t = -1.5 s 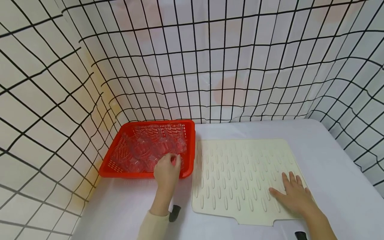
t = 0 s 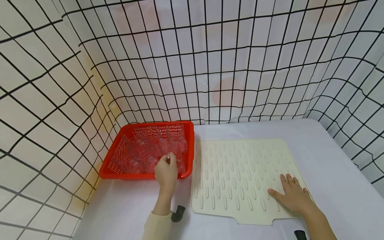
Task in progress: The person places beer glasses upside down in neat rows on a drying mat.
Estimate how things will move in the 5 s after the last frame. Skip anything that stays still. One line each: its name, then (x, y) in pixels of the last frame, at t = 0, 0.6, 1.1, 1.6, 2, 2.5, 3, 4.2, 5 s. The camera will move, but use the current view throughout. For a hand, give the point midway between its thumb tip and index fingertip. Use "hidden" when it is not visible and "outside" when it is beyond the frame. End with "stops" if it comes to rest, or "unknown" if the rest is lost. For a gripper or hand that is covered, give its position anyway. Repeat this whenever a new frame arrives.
clear beer glass with handle: (171, 151) (167, 148) (166, 145) (168, 140) (172, 137) (187, 133) (201, 131) (221, 139) (228, 140)
left hand: (177, 157) (174, 153) (173, 151) (174, 149) (178, 148) (190, 145) (202, 146) (220, 152) (226, 154)

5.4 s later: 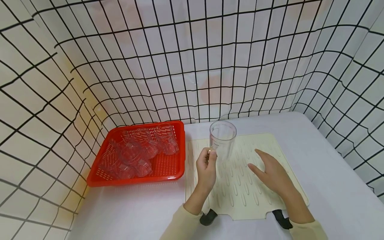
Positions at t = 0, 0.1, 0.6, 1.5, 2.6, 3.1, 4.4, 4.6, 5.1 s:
clear beer glass with handle: (222, 139) (223, 139) (228, 144) (228, 146) (239, 163) (243, 171) (247, 160) (246, 159) (243, 159)
left hand: (218, 153) (218, 153) (218, 156) (215, 159) (222, 172) (225, 179) (205, 148) stops
right hand: (254, 156) (253, 156) (244, 156) (244, 160) (235, 156) (234, 158) (244, 141) (246, 143) (246, 144)

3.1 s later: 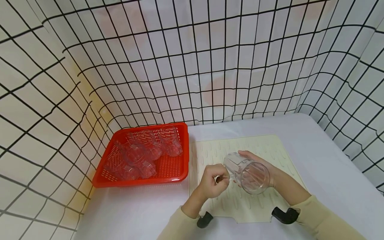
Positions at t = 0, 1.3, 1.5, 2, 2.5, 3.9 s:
clear beer glass with handle: (247, 173) (251, 162) (250, 161) (247, 161) (244, 159) (255, 154)
left hand: (228, 181) (209, 150) (210, 151) (211, 151) (214, 151) (237, 148)
right hand: (238, 160) (248, 143) (250, 144) (249, 146) (247, 151) (259, 147)

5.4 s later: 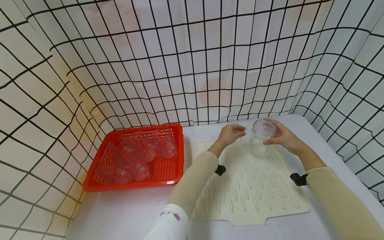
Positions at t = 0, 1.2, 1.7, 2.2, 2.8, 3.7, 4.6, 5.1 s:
left hand: (248, 131) (243, 133) (235, 139) (226, 156) (212, 168) (141, 166) (145, 168) (143, 168)
right hand: (266, 129) (267, 133) (274, 142) (274, 149) (271, 162) (271, 171) (270, 174) (271, 174)

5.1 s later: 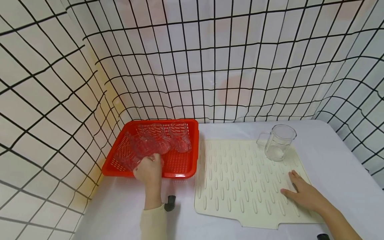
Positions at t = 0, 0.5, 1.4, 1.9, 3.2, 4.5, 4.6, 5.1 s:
clear beer glass with handle: (148, 153) (149, 153) (144, 149) (142, 147) (187, 140) (225, 145) (228, 146) (234, 150)
left hand: (158, 160) (153, 159) (143, 153) (139, 154) (178, 146) (212, 148) (215, 149) (221, 150)

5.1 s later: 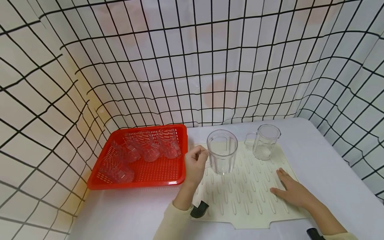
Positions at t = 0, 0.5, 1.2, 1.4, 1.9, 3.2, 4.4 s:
clear beer glass with handle: (222, 152) (226, 154) (229, 155) (229, 156) (230, 157) (232, 161) (241, 175)
left hand: (209, 154) (213, 155) (215, 155) (215, 156) (217, 158) (217, 162) (225, 175)

